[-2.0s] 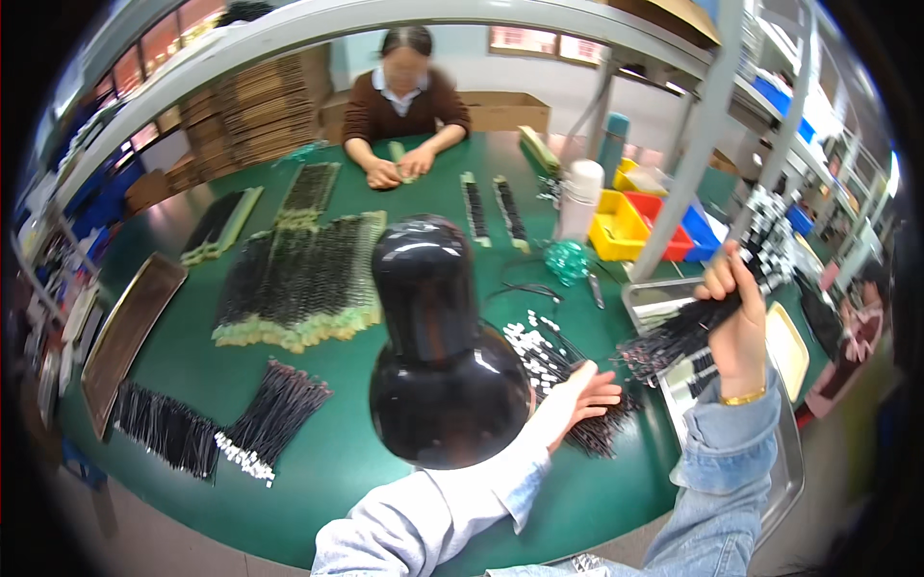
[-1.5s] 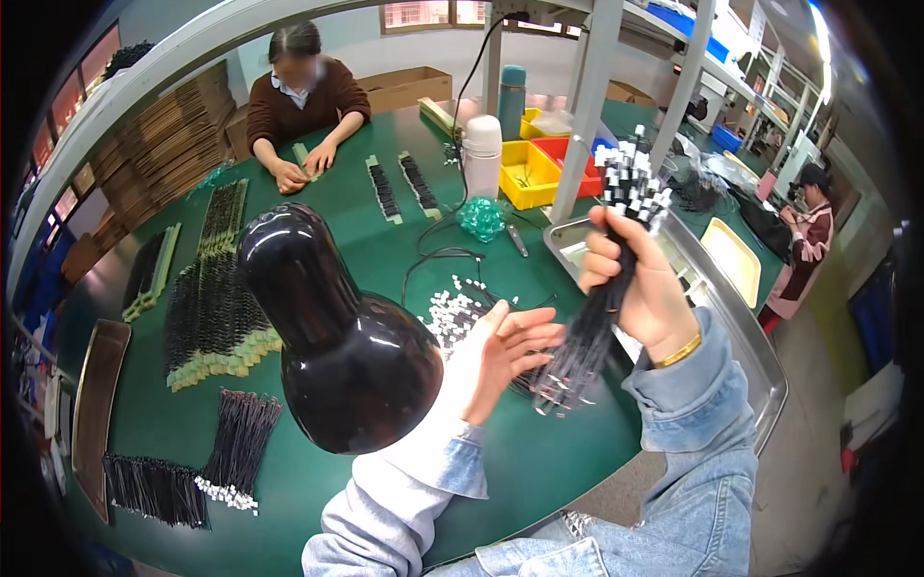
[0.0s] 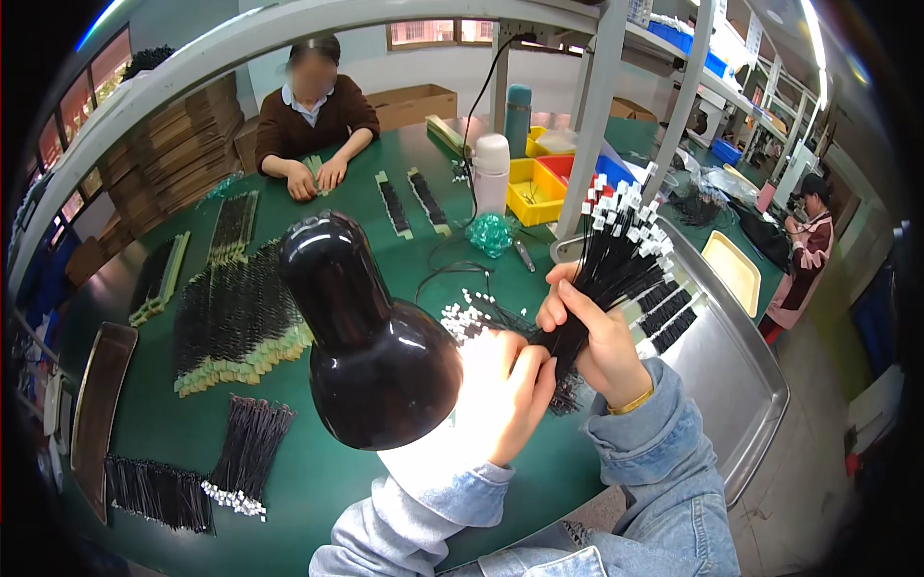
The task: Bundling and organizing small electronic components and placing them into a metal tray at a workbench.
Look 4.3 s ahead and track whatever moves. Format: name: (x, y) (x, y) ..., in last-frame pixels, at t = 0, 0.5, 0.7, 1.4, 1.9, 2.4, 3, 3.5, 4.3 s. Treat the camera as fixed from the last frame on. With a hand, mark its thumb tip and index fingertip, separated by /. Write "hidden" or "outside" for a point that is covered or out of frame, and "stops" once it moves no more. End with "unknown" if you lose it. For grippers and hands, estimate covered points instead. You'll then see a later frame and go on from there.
bundle of black wires with white connectors: (589, 296) (570, 329) (498, 423) (511, 436) (518, 437) (530, 455) (446, 475) (446, 488) (466, 537)
left hand: (540, 364)/(538, 357) (435, 437)/(462, 420) (433, 441)/(463, 417) (440, 435)/(470, 421) (443, 442)/(466, 431) (461, 453)/(477, 421) (489, 497)/(475, 445) (493, 497)/(493, 480) (489, 500)/(492, 479)
right hand: (567, 284)/(552, 277) (546, 313)/(533, 305) (461, 430)/(451, 412) (453, 457)/(444, 445) (456, 468)/(445, 462) (456, 455)/(450, 437) (462, 493)/(437, 475) (508, 489)/(465, 442) (448, 572)/(390, 520)

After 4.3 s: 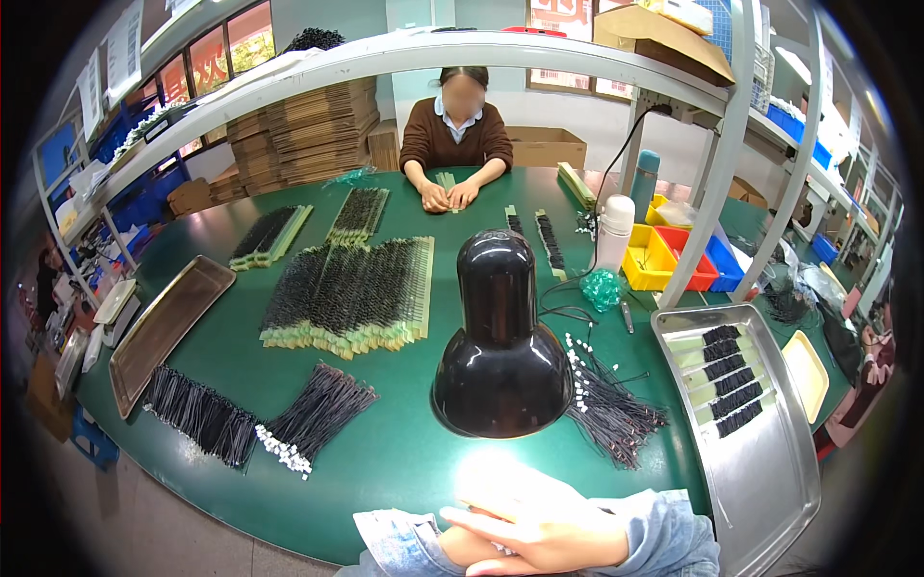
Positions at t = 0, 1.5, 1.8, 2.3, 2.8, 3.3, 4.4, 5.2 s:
bundle of black wires with white connectors: (501, 548) (497, 523) (487, 490) (493, 502) (489, 506) (500, 512) stops
left hand: (530, 524)/(539, 506) (522, 518)/(545, 529) (509, 480)/(511, 492) (497, 479)/(514, 492) (488, 478)/(504, 481) (508, 489)/(516, 488) (496, 482)/(509, 479) (504, 486)/(529, 502)
right hand: (478, 571)/(451, 507) (503, 484)/(492, 472) (520, 446)/(529, 406) (507, 455)/(498, 447) (514, 454)/(500, 442) (505, 465)/(503, 458) (516, 454)/(513, 440) (506, 471)/(494, 471)

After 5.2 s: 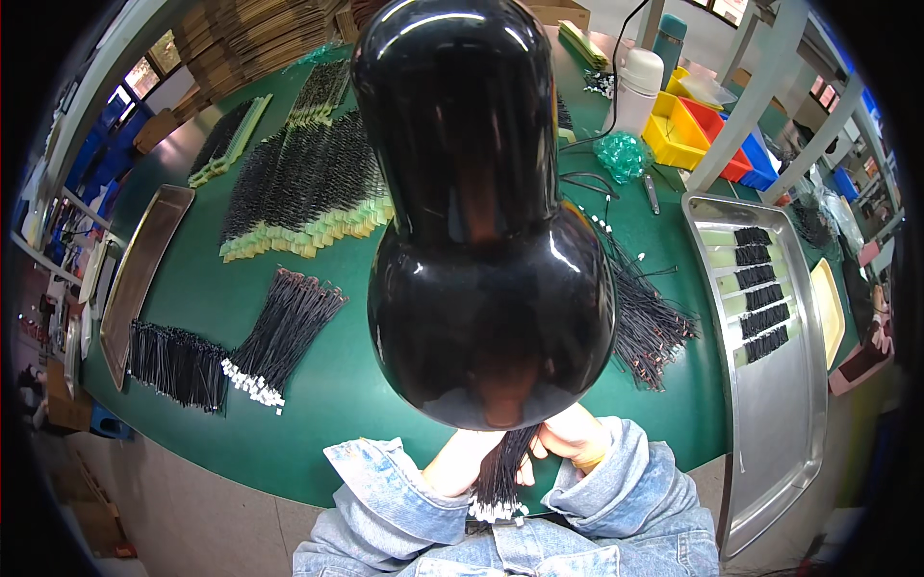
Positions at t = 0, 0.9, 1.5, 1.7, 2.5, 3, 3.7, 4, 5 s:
bundle of black wires with white connectors: (507, 454) (501, 426) (506, 426) (512, 432) (511, 430) (523, 439) (490, 437) (487, 439) (313, 456)
left hand: (504, 416)/(536, 432) (492, 406)/(503, 431) (495, 397)/(513, 434) (495, 393)/(513, 435) (491, 396)/(534, 416) (513, 408)/(546, 435) (487, 408)/(516, 436) (485, 415)/(511, 446) (309, 442)/(334, 404)
right hand: (507, 399)/(493, 395) (500, 389)/(507, 341) (525, 357)/(526, 349) (537, 361)/(539, 353) (577, 338)/(582, 327) (577, 374)/(578, 363) (645, 514)/(632, 493) (601, 563)/(601, 553) (397, 529)/(377, 481)

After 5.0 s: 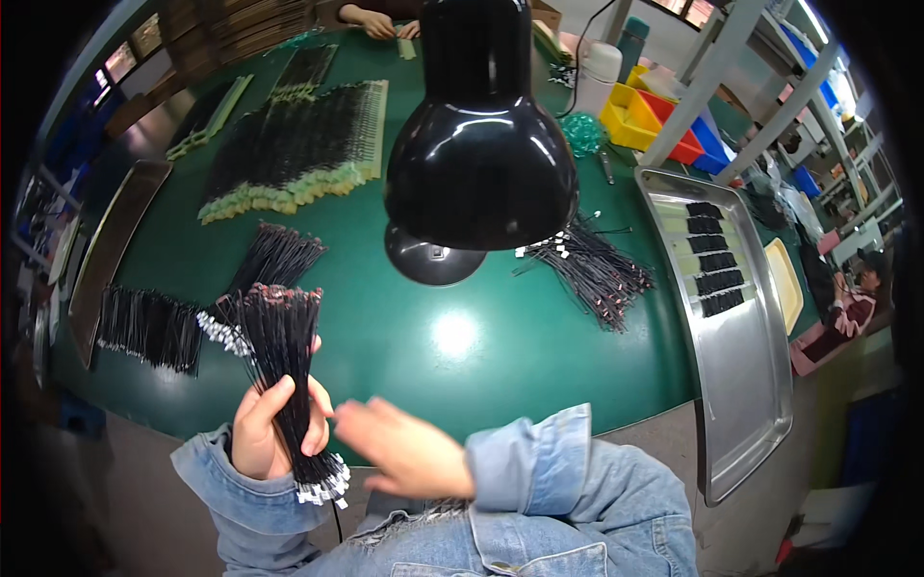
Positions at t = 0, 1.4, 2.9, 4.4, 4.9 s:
bundle of black wires with white connectors: (289, 392) (391, 369) (423, 373) (468, 371) (463, 367)
left hand: (286, 373)/(311, 339) (389, 347)/(419, 334) (425, 359)/(453, 351) (515, 394)/(496, 358) (511, 379)/(487, 350)
right hand: (373, 486)/(350, 433) (561, 517)/(565, 508) (528, 443)/(521, 427) (575, 269)/(512, 242) (570, 271)/(511, 235)

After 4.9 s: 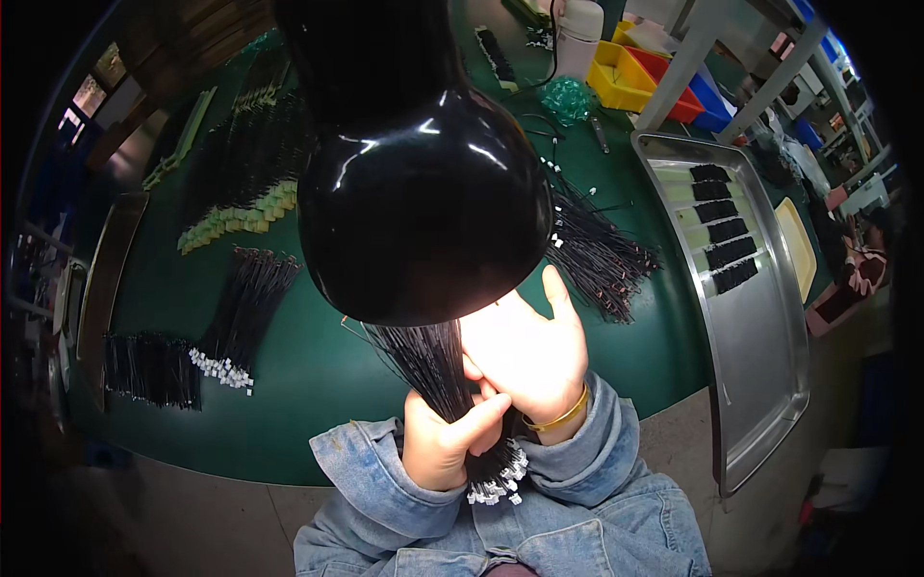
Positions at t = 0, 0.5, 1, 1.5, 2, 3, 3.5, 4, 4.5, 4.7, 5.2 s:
bundle of black wires with white connectors: (450, 392) (449, 388) (453, 388) (440, 381) (440, 405) (454, 398) (439, 410) (450, 411) (455, 414) stops
left hand: (504, 402)/(475, 371) (493, 395)/(468, 371) (501, 394)/(473, 366) (471, 374)/(482, 375) (456, 353)/(468, 358) (456, 355)/(493, 375) (429, 338)/(475, 361) (453, 333)/(487, 353) (457, 335)/(492, 358) (459, 340)/(494, 358) (461, 345)/(491, 365)

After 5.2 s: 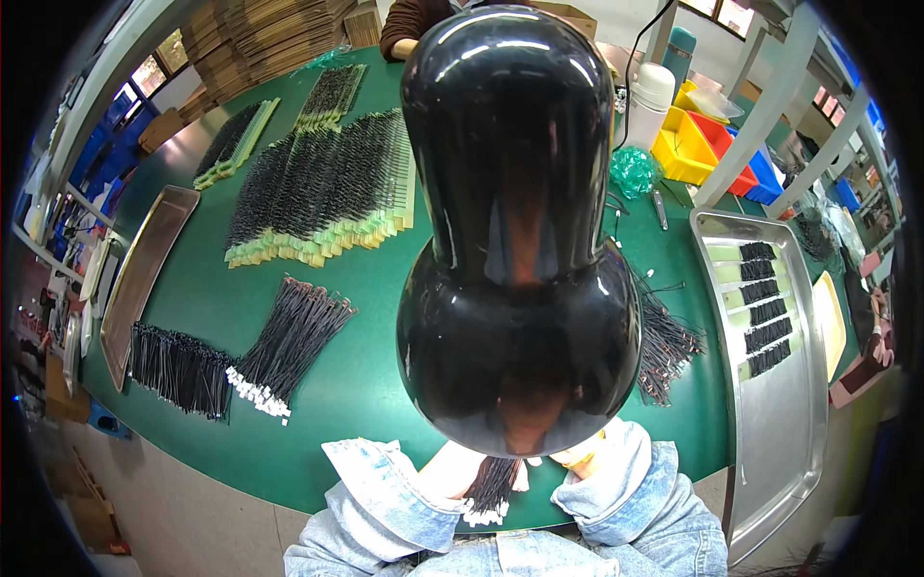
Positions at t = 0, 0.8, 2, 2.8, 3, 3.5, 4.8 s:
bundle of black wires with white connectors: (497, 473) (503, 474) (473, 475) (481, 476) (482, 471) (480, 454) (480, 453)
left hand: (511, 417)/(534, 436) (518, 426)/(536, 433) (456, 395)/(482, 399) (490, 416)/(507, 416) (499, 420)/(511, 413) (497, 427)/(506, 420) (492, 423)/(501, 418)
right hand: (521, 395)/(506, 363) (527, 399)/(512, 366) (470, 458)/(454, 428) (518, 398)/(519, 374) (519, 393)/(519, 372) (508, 388)/(506, 390) (510, 390)/(503, 391)

